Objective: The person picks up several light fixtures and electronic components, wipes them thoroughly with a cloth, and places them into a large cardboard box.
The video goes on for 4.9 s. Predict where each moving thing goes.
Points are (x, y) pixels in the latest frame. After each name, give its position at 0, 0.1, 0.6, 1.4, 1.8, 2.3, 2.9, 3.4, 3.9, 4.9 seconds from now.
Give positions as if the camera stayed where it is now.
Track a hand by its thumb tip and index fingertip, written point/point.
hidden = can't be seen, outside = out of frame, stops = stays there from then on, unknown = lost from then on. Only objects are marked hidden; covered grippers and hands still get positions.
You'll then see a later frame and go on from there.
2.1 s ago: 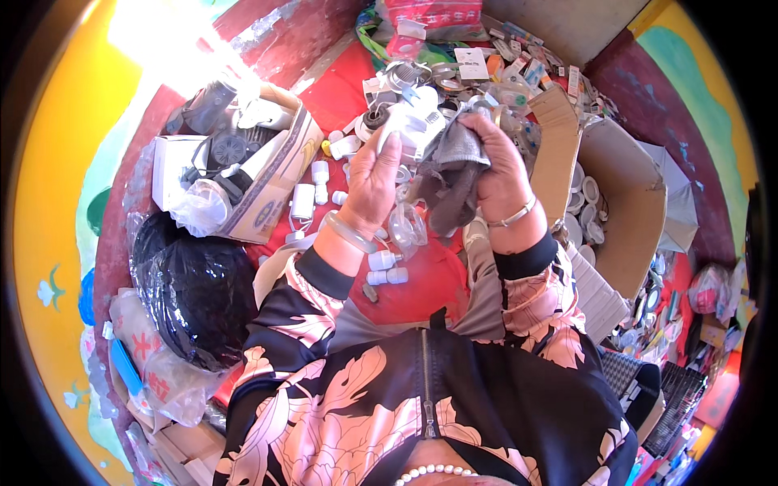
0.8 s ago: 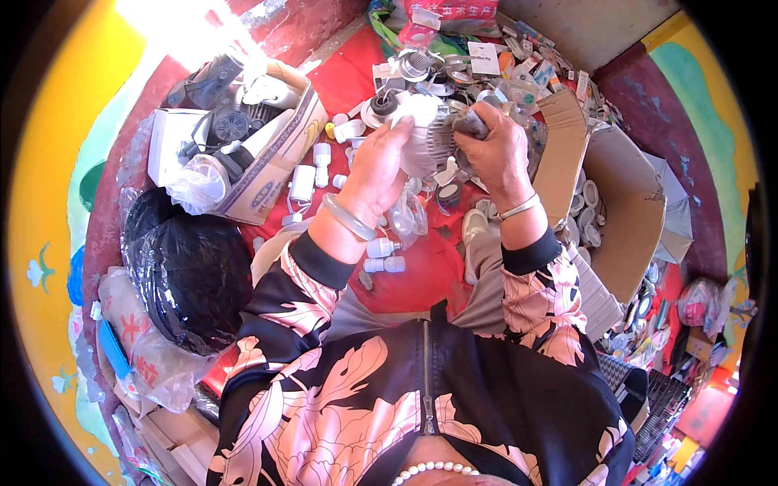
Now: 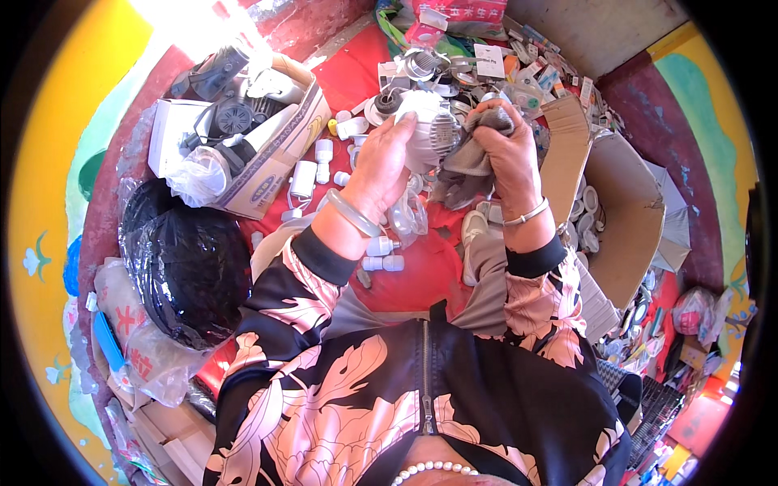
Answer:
grey wiping cloth: (469, 158) (467, 164) (472, 154) (469, 145) (468, 145) (466, 147) (465, 159) (477, 160) (480, 146) (483, 155)
left hand: (410, 113)/(430, 107) (409, 113)/(429, 108) (412, 115)/(431, 111) (416, 118)/(432, 114) (418, 117)/(436, 115) (423, 120)/(440, 120) (428, 124)/(438, 125) (402, 105)/(426, 100) (415, 114)/(431, 107) (403, 107)/(424, 102)
right hand: (473, 130)/(474, 110) (475, 126)/(476, 106) (465, 123)/(469, 118) (466, 145)/(463, 125) (467, 145)/(462, 124) (467, 143)/(463, 127) (461, 144)/(459, 132) (479, 129)/(481, 116) (474, 140)/(476, 120) (483, 127)/(484, 114)

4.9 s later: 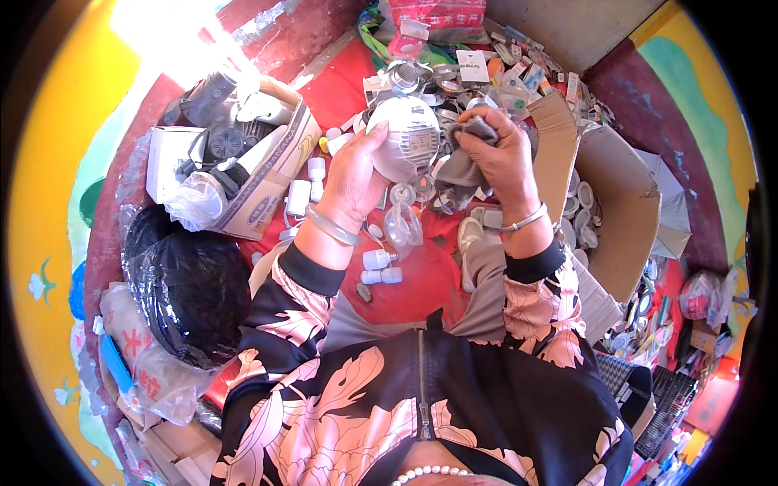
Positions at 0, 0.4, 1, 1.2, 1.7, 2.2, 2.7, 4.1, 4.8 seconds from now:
white round downlight with wired driver: (405, 137) (408, 139) (410, 139) (414, 142) (380, 115) (403, 136) (391, 112) (425, 145) (374, 116)
grey wiping cloth: (463, 163) (443, 155) (438, 167) (444, 174) (442, 185) (453, 178) (436, 172) (465, 164) (456, 185)
left hand: (381, 123)/(403, 116) (394, 129)/(412, 121) (402, 139)/(416, 133) (403, 138)/(418, 130) (349, 113)/(375, 94) (377, 115)/(401, 108) (378, 117)/(392, 101) (440, 183)/(437, 133) (338, 108)/(367, 90)
right hand: (461, 135)/(461, 122) (444, 157)/(439, 137) (439, 161)/(432, 142) (440, 153)/(438, 137) (440, 142)/(436, 129) (447, 137)/(445, 128) (440, 131)/(442, 123) (457, 136)/(458, 120) (451, 149)/(445, 134)

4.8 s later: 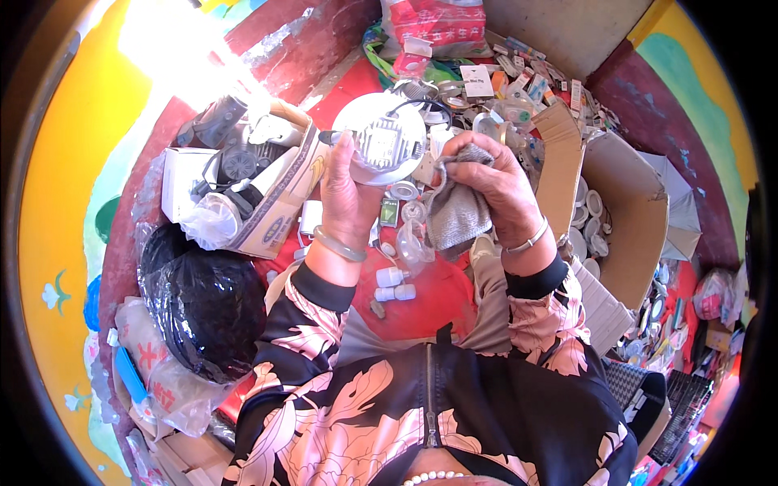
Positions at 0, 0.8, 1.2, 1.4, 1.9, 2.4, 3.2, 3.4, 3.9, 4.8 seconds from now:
white round downlight with wired driver: (379, 140) (409, 162) (400, 158) (388, 150) (384, 142) (378, 148) (390, 144) (391, 145) (378, 147) (383, 145)
grey wiping cloth: (458, 204) (461, 179) (446, 187) (441, 191) (402, 188) (437, 195) (436, 203) (440, 207) (436, 203) (438, 198)
left hand: (344, 134)/(372, 114) (368, 140)/(402, 132) (372, 141)/(395, 134) (364, 138)/(384, 129) (370, 142)/(381, 135) (342, 130)/(370, 116) (398, 157)/(393, 144) (403, 163)/(397, 148) (353, 135)/(373, 126) (368, 138)/(381, 128)
right hand: (452, 170)/(446, 156) (456, 156)/(460, 144) (443, 168)/(440, 148) (441, 172)/(432, 151) (407, 197)/(398, 168) (427, 174)/(427, 163) (432, 159)/(431, 150) (432, 165)/(430, 153) (429, 178)/(426, 167) (430, 163)/(430, 151)

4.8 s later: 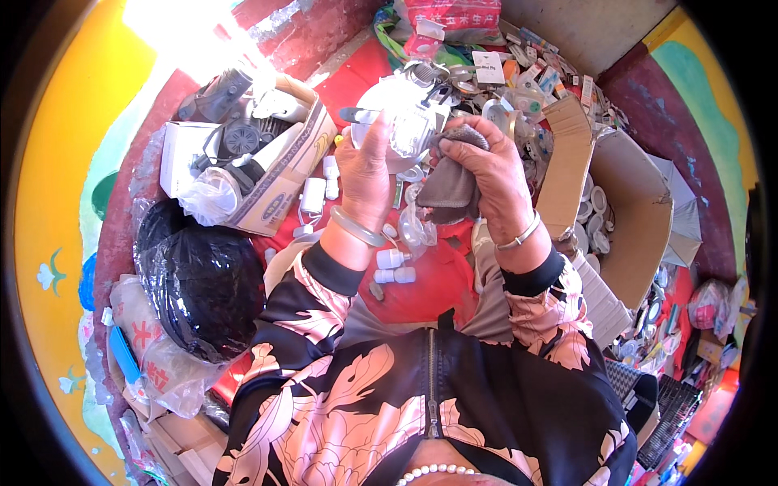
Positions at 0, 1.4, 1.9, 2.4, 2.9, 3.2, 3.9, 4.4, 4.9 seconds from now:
grey wiping cloth: (451, 180) (433, 194) (446, 172) (440, 181) (444, 206) (453, 168) (430, 195) (433, 139) (391, 141)
left hand: (382, 112)/(396, 104) (387, 120)/(390, 112) (377, 115)/(392, 105) (378, 119)/(387, 109) (341, 105)/(372, 92) (355, 106)/(388, 95) (353, 108)/(388, 97) (386, 121)/(413, 122) (351, 120)/(394, 120)
right hand: (445, 143)/(445, 131) (431, 152)/(432, 144) (447, 130)/(450, 122) (428, 159)/(425, 156) (428, 176)/(422, 168) (453, 129)/(450, 123) (424, 157)/(419, 152) (443, 134)/(440, 110) (411, 170)/(395, 148)

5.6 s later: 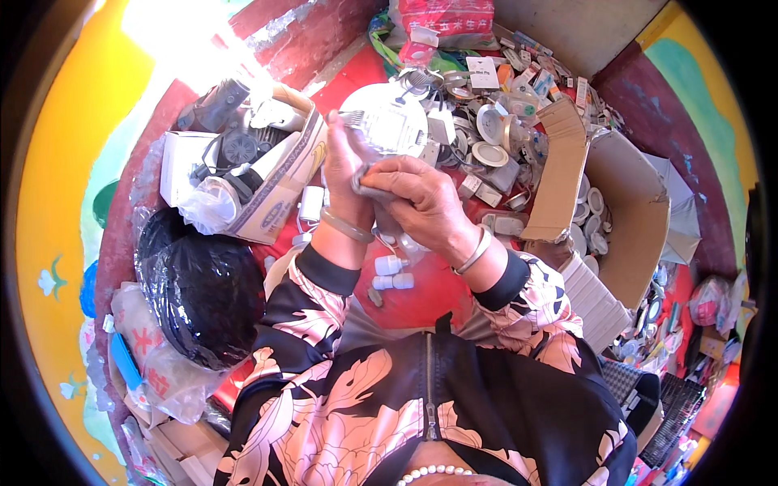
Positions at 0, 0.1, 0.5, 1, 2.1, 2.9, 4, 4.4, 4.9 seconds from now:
white round downlight with wired driver: (384, 125) (376, 124) (366, 126) (395, 136) (389, 141) (395, 153) (433, 154) (424, 144) (412, 148)
grey wiping cloth: (382, 200) (395, 229) (512, 143) (427, 189) (459, 171) (455, 193) (453, 171) (471, 166) (427, 142)
left hand: (332, 116)/(376, 105) (323, 114)/(364, 100) (317, 112)/(345, 92) (347, 116)/(380, 103) (344, 115)/(368, 108) (356, 120)/(381, 120) (442, 156)/(454, 146) (417, 145)/(437, 134) (437, 171)/(442, 151)
right hand: (393, 192)/(371, 178) (393, 198)/(375, 183) (539, 108)/(519, 94) (451, 122)/(439, 94) (468, 126)/(458, 112) (482, 117)/(458, 118) (442, 125)/(439, 126) (498, 104)/(475, 113) (422, 145)/(419, 115)

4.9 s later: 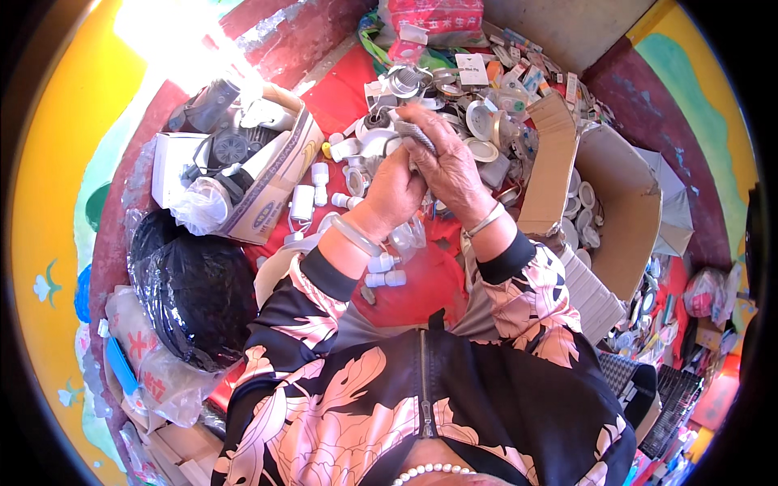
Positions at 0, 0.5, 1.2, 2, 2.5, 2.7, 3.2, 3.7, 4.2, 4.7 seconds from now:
white round downlight with wired driver: (401, 143) (422, 152) (423, 161) (418, 180) (433, 196) (435, 211) (417, 207) (415, 213) (409, 223) (418, 216)
grey wiping cloth: (416, 136) (450, 136) (442, 143) (440, 161) (441, 148) (465, 149) (430, 118) (439, 114) (414, 124) (419, 121)
left hand: (426, 165)/(431, 146) (419, 151)/(429, 129) (408, 139)/(431, 130) (418, 138)/(425, 155) (426, 146)/(440, 127) (422, 140)/(438, 132) (422, 142)/(431, 134) (433, 153)/(444, 158) (419, 152)/(435, 160) (415, 139)/(440, 166)
right hand: (411, 139)/(408, 110) (453, 120)/(426, 107) (434, 124)/(415, 114) (450, 113)/(435, 118) (443, 112)/(436, 112) (485, 95)/(479, 103) (465, 109)/(437, 101) (459, 114)/(454, 98) (437, 122)/(432, 100) (435, 128)/(425, 124)

